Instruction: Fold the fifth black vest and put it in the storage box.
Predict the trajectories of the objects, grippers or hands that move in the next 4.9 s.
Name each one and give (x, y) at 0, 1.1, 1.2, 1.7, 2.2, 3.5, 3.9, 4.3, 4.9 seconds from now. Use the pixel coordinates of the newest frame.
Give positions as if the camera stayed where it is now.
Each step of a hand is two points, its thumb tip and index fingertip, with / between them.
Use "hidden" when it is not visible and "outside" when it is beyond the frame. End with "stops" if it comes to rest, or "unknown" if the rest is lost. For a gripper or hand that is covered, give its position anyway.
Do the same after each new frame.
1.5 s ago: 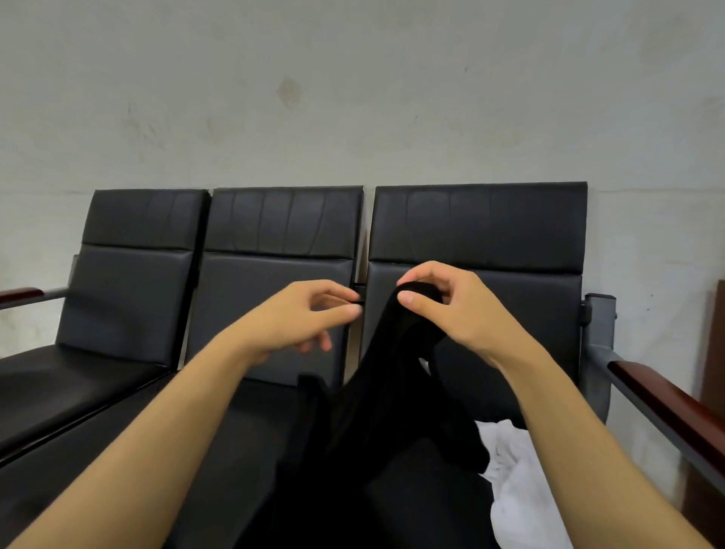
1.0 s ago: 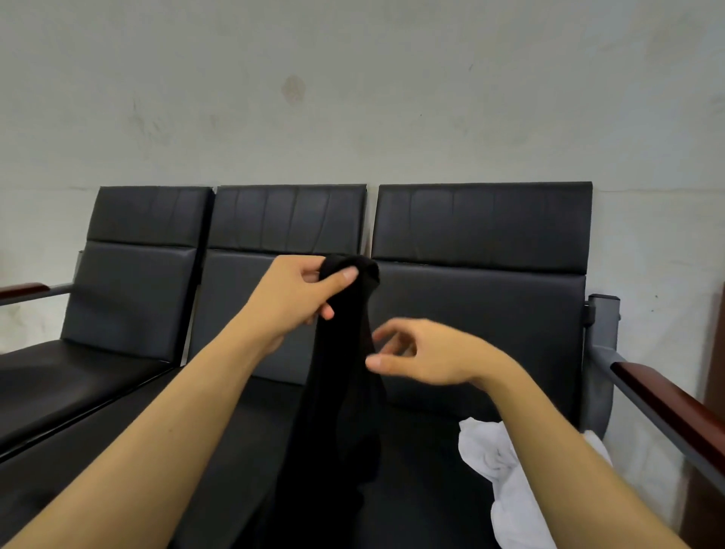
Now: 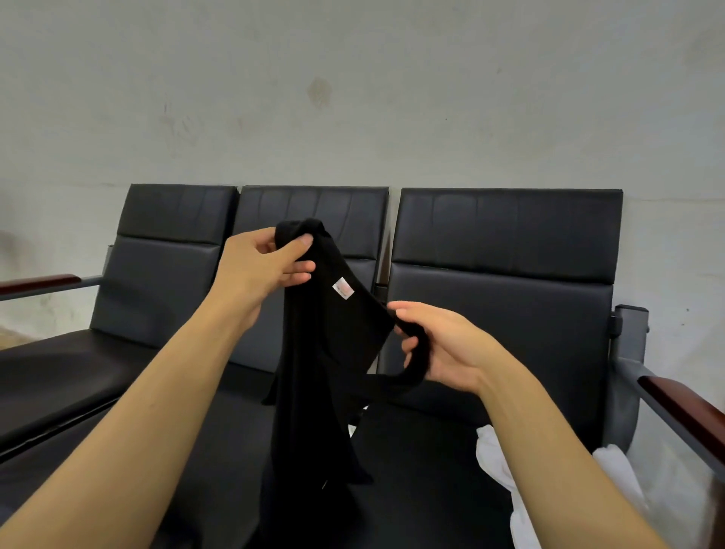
black vest: (317, 391) (341, 396) (342, 397) (351, 406) (348, 412) (335, 382) (379, 237) (462, 245) (436, 366)
left hand: (310, 238)/(310, 237) (295, 272)/(329, 239) (290, 281)/(327, 240) (315, 283)/(338, 252) (336, 284)/(346, 270) (301, 189)/(297, 222) outside outside (387, 144)/(347, 187)
right hand: (395, 316)/(383, 310) (456, 285)/(438, 261) (456, 291)/(441, 258) (451, 279)/(445, 260) (450, 272)/(443, 262) (467, 225)/(453, 236) outside outside (512, 152)/(507, 169)

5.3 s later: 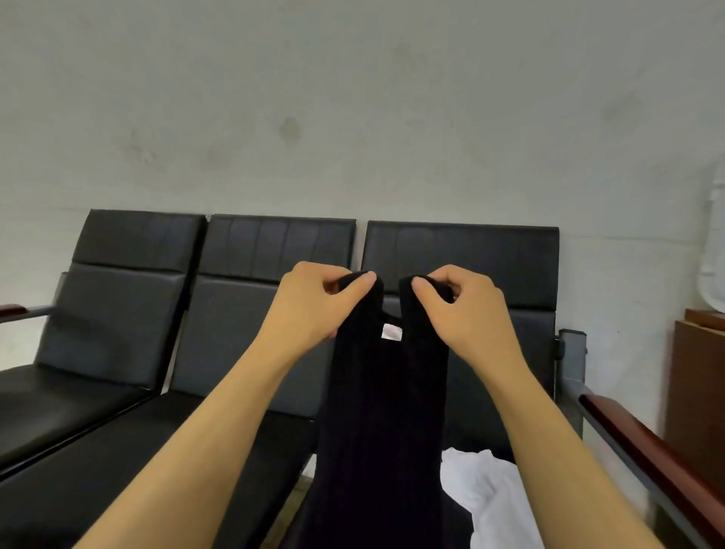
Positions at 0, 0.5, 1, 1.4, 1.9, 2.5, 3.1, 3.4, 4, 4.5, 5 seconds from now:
black vest: (383, 436) (385, 456) (388, 457) (386, 462) (377, 455) (383, 467) (356, 487) (342, 497) (343, 523) (349, 538) (339, 510)
left hand: (371, 272)/(354, 305) (393, 290)/(392, 320) (379, 286)/(395, 316) (376, 325)/(373, 315) (371, 344)/(383, 353) (380, 339)/(380, 365) (328, 290)/(306, 299) (296, 290)/(292, 294) (353, 306)/(353, 313) (353, 315)/(355, 318) (296, 298)/(298, 300)
right hand: (417, 278)/(417, 289) (402, 298)/(399, 304) (381, 311)/(387, 318) (407, 311)/(388, 314) (435, 293)/(416, 290) (440, 298)/(427, 297) (377, 389)/(405, 429) (391, 435)/(393, 441) (366, 456)/(351, 397) (368, 444)/(360, 430) (399, 465)/(369, 471)

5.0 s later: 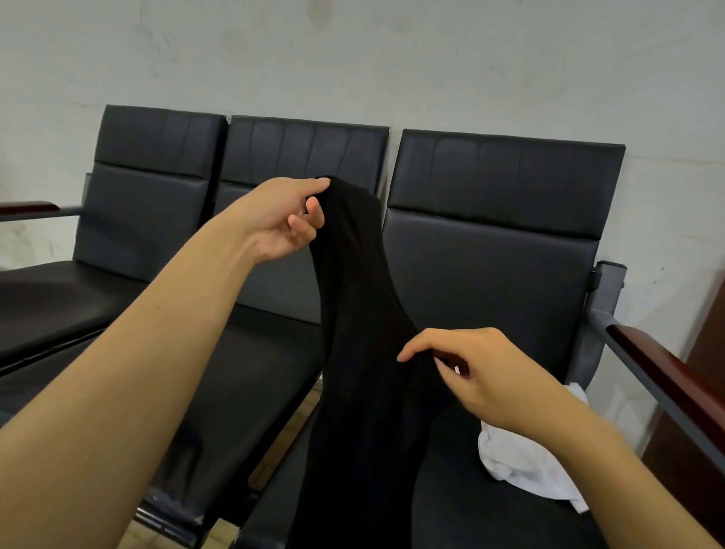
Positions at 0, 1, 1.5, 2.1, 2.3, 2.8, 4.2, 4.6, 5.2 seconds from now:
black vest: (368, 391) (371, 370) (363, 367) (363, 367) (359, 368) (355, 371) (374, 339) (418, 319) (389, 337)
left hand: (331, 189)/(333, 193) (294, 169)/(288, 176) (287, 167)/(285, 174) (295, 174)/(286, 179) (293, 172)/(280, 178) (294, 176)/(276, 183) (368, 244)/(389, 252) (357, 205)/(369, 193) (333, 203)/(334, 215)
right hand: (429, 358)/(399, 359) (452, 364)/(430, 363) (458, 353)/(428, 359) (444, 349)/(425, 359) (442, 354)/(419, 351) (441, 352)/(418, 324) (461, 208)/(438, 169) (493, 205)/(466, 180) (474, 199)/(461, 195)

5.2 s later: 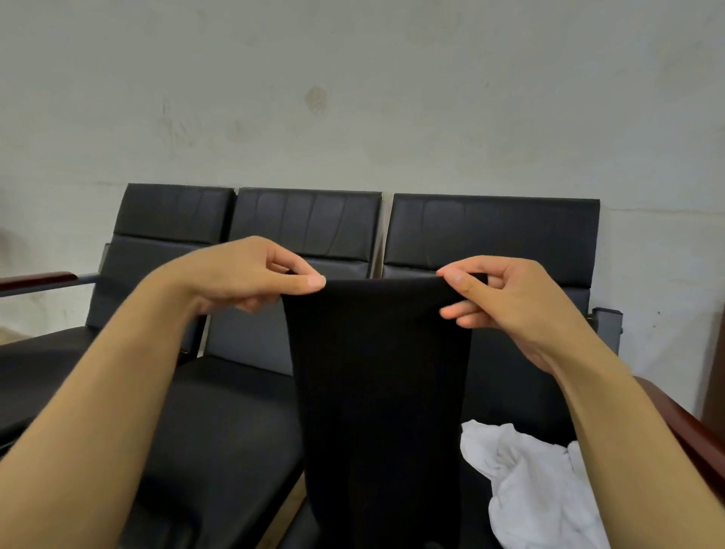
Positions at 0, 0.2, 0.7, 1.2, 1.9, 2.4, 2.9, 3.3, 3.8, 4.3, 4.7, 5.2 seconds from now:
black vest: (379, 408) (337, 398) (230, 379) (235, 307) (211, 532) (211, 531) (213, 529) (212, 530) (200, 521) (208, 514) stops
left hand: (323, 283)/(325, 291) (273, 262)/(267, 256) (187, 224)/(195, 230) (169, 269)/(169, 270) outside outside outside outside outside outside/(145, 548) (141, 547)/(147, 546) outside
right hand: (448, 274)/(437, 269) (426, 277)/(418, 257) (322, 248)/(323, 249) (301, 269)/(301, 274) (288, 508)/(301, 520) (293, 534)/(303, 515) (299, 524)/(293, 528) outside/(282, 528) (293, 524)/(277, 525) (291, 520)/(280, 525) (295, 504)/(280, 509) (297, 509)/(283, 515)

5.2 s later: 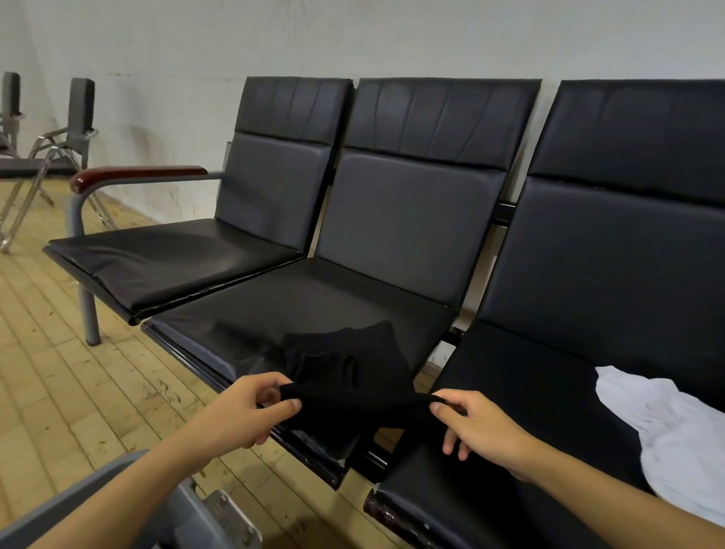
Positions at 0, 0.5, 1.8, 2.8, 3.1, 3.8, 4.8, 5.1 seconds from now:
black vest: (349, 383) (361, 383) (355, 384) (357, 372) (356, 372) (353, 371) (344, 358) (343, 353)
left hand: (299, 401)/(304, 402) (297, 385)/(299, 370) (291, 430)/(303, 401) (303, 385)/(298, 368) (301, 379)/(293, 362) (301, 408)/(311, 362) (287, 349)/(278, 371) (329, 348)/(312, 324)
right hand: (431, 403)/(416, 405) (439, 392)/(423, 389) (421, 417)/(409, 396) (415, 358)/(411, 376) (413, 358)/(418, 387) (393, 405)/(385, 368) (386, 337)/(389, 326) (358, 352)/(345, 328)

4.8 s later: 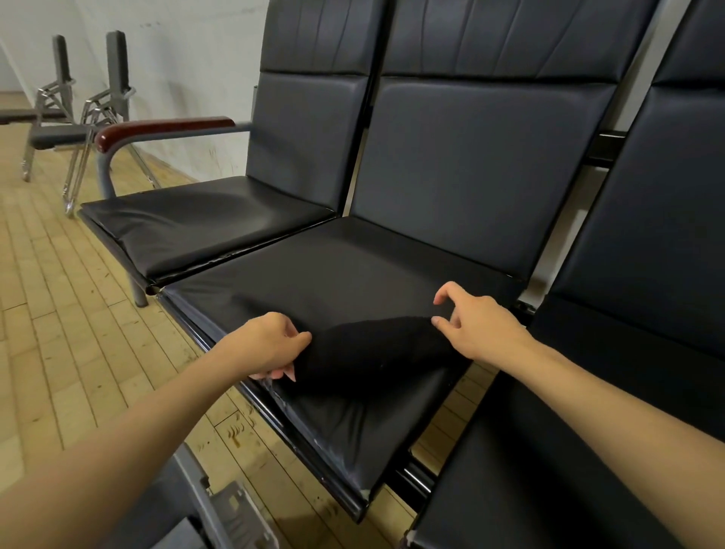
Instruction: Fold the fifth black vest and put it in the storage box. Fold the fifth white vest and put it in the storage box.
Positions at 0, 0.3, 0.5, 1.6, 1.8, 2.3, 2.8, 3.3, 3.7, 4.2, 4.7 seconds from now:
black vest: (374, 351) (370, 349) (366, 357) outside outside outside outside hidden hidden hidden hidden
left hand: (307, 331)/(298, 356) (354, 336)/(337, 301) (364, 384)/(358, 329) outside outside outside (161, 495)/(174, 395) (624, 356)/(661, 275) (668, 459)/(711, 388) (669, 481)/(676, 404) (682, 525)/outside
right hand: (432, 317)/(436, 303) (394, 339)/(379, 307) (385, 372)/(371, 324) outside outside outside (282, 443)/(257, 375) outside outside outside outside

